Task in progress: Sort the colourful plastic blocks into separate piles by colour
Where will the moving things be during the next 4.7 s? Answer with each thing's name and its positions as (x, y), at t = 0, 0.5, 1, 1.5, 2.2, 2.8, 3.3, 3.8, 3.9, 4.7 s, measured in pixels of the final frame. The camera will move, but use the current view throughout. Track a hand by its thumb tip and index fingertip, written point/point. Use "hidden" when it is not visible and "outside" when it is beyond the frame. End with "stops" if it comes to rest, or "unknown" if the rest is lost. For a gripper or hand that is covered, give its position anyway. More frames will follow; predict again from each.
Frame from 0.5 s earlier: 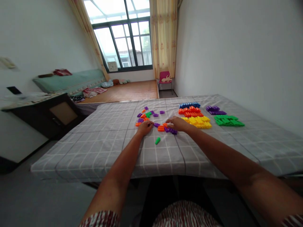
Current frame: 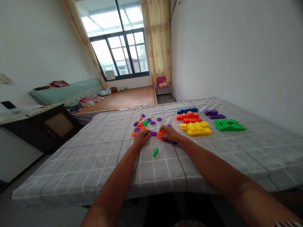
orange block: (161, 134) (163, 129) (177, 115) (182, 114) hidden hidden hidden hidden hidden hidden
orange block: (140, 125) (140, 125) (140, 125) (140, 125) (140, 125) (146, 119) (178, 118) hidden hidden hidden
left hand: (149, 134)/(152, 133) (163, 134)/(164, 126) (176, 121)/(178, 113) (181, 116)/(181, 112) (137, 127)/(138, 125) (148, 122)/(145, 119) (176, 122)/(177, 118) (167, 118)/(167, 117) (161, 119)/(162, 118) (150, 133)/(150, 127)
right hand: (160, 138)/(161, 132) (164, 126)/(163, 128) (163, 133)/(161, 129) (163, 134)/(160, 131) (167, 130)/(164, 128) (165, 128)/(163, 128) (204, 106)/(201, 105) (181, 111)/(179, 112) (173, 118)/(171, 118) (163, 130)/(161, 127)

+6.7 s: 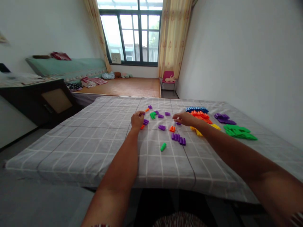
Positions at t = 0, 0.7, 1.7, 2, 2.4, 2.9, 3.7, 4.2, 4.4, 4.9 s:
orange block: (173, 129) (205, 110) hidden hidden hidden hidden hidden hidden hidden hidden
orange block: (143, 127) (143, 127) (143, 127) (143, 127) (143, 127) (150, 127) (210, 112) hidden hidden hidden
left hand: (143, 115)/(146, 113) (144, 117)/(147, 115) (144, 117)/(147, 115) (143, 117)/(147, 115) (138, 120)/(141, 119) (142, 117)/(144, 116) stops
right hand: (176, 121)/(174, 120) (203, 115)/(201, 110) (190, 121)/(190, 121) (191, 113)/(190, 113) (172, 117)/(171, 118) (147, 129)/(149, 126) (205, 114)/(205, 114) (183, 110)/(183, 111) (160, 115)/(157, 114) (148, 111)/(147, 111)

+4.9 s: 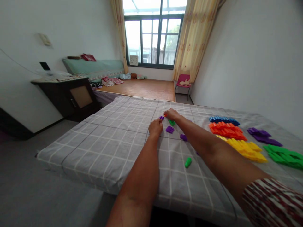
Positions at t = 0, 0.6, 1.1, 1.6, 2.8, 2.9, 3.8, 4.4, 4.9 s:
small orange block: (165, 115) (229, 117) hidden hidden hidden hidden hidden hidden hidden
purple block: (211, 157) (211, 157) (211, 157) (211, 157) (204, 143) (202, 145) (204, 150) (225, 139) (274, 136)
wide purple block: (170, 130) (170, 130) (170, 130) (170, 130) hidden hidden hidden hidden (174, 125)
left hand: (161, 123)/(162, 121) (163, 123)/(166, 120) (166, 125)/(168, 123) (169, 126)/(170, 126) (175, 128)/(177, 127) (176, 128)/(178, 127) (177, 130)/(179, 129) (177, 129)/(176, 128) (172, 125)/(170, 124)
right hand: (166, 116)/(164, 115) (225, 122)/(226, 120) (228, 124)/(229, 124) (201, 155)/(198, 147) (207, 148)/(200, 140) (205, 149)/(199, 143) (201, 159)/(194, 149) (227, 146)/(220, 136) (272, 139)/(271, 129)

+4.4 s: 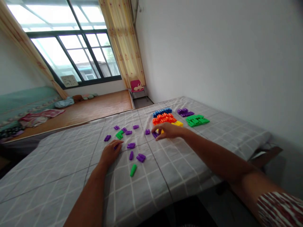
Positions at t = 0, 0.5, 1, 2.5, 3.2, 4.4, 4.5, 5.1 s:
purple block: (156, 134) (191, 111) hidden hidden hidden hidden hidden hidden
purple block: (141, 158) (141, 158) (141, 158) (185, 110) hidden hidden hidden hidden
wide purple block: hidden (117, 143) (117, 145) (121, 142) (127, 145) (185, 112) (184, 113) hidden
left hand: (122, 144)/(124, 143) (118, 143)/(119, 142) (120, 145)/(121, 141) (119, 140)/(120, 146) (127, 140)/(128, 143) (121, 141)/(122, 140) (121, 141)/(122, 140) (118, 141)/(120, 138)
right hand: (158, 139)/(153, 133) (190, 114)/(188, 107) (175, 111)/(173, 108) (183, 109)/(184, 108) (154, 125)/(152, 122) (185, 115)/(184, 111) (185, 115)/(183, 112) (172, 114)/(169, 113)

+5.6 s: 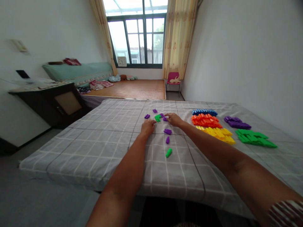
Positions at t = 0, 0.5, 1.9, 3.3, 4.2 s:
purple block: (166, 119) (166, 119) (244, 120) hidden hidden
purple block: (184, 125) (184, 125) (184, 125) (223, 111) hidden
right hand: (166, 121)/(163, 118) (170, 123)/(165, 120) (248, 124)/(239, 119) (221, 115)/(217, 112) (228, 114)/(222, 111)

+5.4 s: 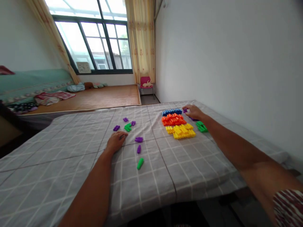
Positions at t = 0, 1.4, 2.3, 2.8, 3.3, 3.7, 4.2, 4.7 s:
purple block: (134, 123) (133, 125) (144, 135) (144, 135) (144, 135) (144, 135) (144, 135) (150, 134)
purple block: (125, 120) (125, 120) (125, 120) (152, 127) (196, 108) (193, 112) hidden hidden
right hand: (186, 114)/(182, 111) (132, 122)/(128, 120) (149, 127)/(144, 127) (155, 127)/(150, 125) (195, 111)/(191, 108) (198, 112)/(191, 110) (160, 123)/(155, 123) (153, 136)/(147, 135)

